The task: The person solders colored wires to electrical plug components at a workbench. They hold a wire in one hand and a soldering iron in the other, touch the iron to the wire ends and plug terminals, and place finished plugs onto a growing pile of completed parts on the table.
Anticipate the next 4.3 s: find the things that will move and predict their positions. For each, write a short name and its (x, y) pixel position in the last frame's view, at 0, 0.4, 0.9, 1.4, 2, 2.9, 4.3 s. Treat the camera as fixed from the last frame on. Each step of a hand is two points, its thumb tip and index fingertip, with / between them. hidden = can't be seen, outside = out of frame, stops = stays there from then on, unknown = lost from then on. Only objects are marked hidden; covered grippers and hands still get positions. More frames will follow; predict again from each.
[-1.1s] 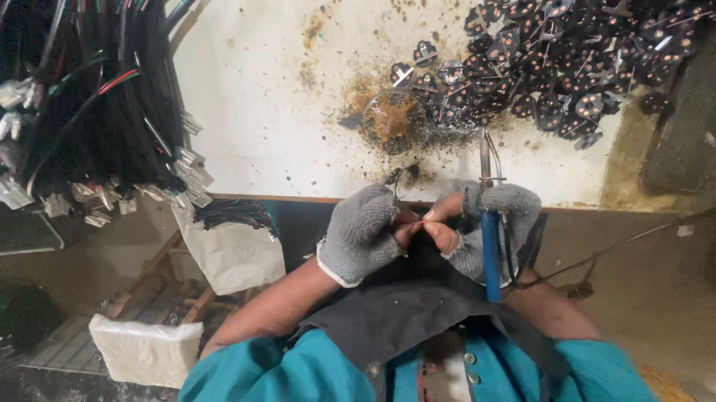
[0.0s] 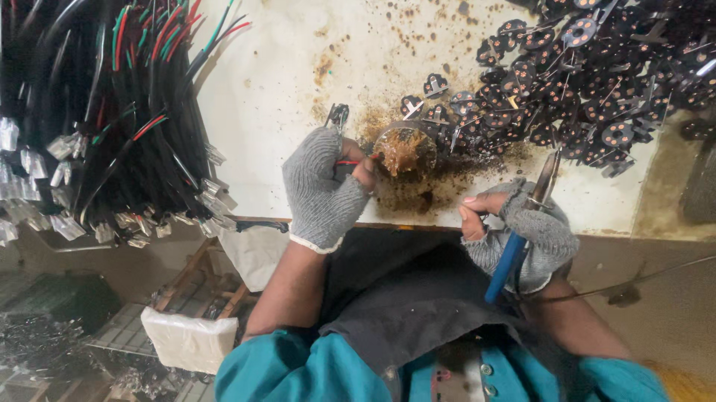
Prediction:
blue-handled soldering iron: (524, 227) (523, 227) (520, 229) (518, 230) (518, 230) (518, 258) (472, 245)
colored wire lead with black plug disc: (340, 140) (337, 139) (338, 142) (336, 140) (336, 141) (429, 244) (426, 218)
left hand: (366, 160)/(355, 161) (360, 160)/(351, 159) (360, 163)/(352, 161) (360, 160)/(351, 162) (364, 158)/(353, 161) (433, 280)/(427, 278) (421, 232)/(419, 219)
right hand: (466, 207)/(473, 201) (465, 208)/(474, 207) (463, 211)/(476, 210) (463, 212)/(472, 213) (462, 213)/(479, 216) (452, 247)/(456, 228) (442, 231)/(446, 230)

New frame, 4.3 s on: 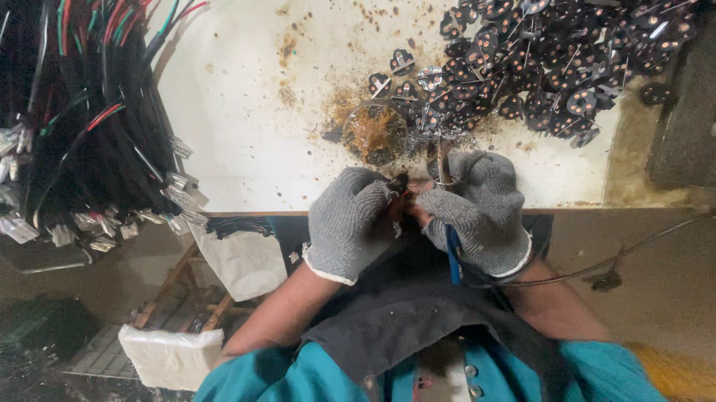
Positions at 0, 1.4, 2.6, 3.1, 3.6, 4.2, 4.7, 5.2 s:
blue-handled soldering iron: (449, 214) (464, 253) (454, 249) (457, 250) (465, 256) (463, 252) (474, 247) (467, 214)
right hand: (418, 204)/(421, 201) (439, 247)/(440, 233) (434, 248)/(433, 235) (434, 246)/(438, 238) (438, 252)/(444, 236) (441, 244)/(442, 230) (445, 237)/(454, 221) (426, 205)/(425, 203)

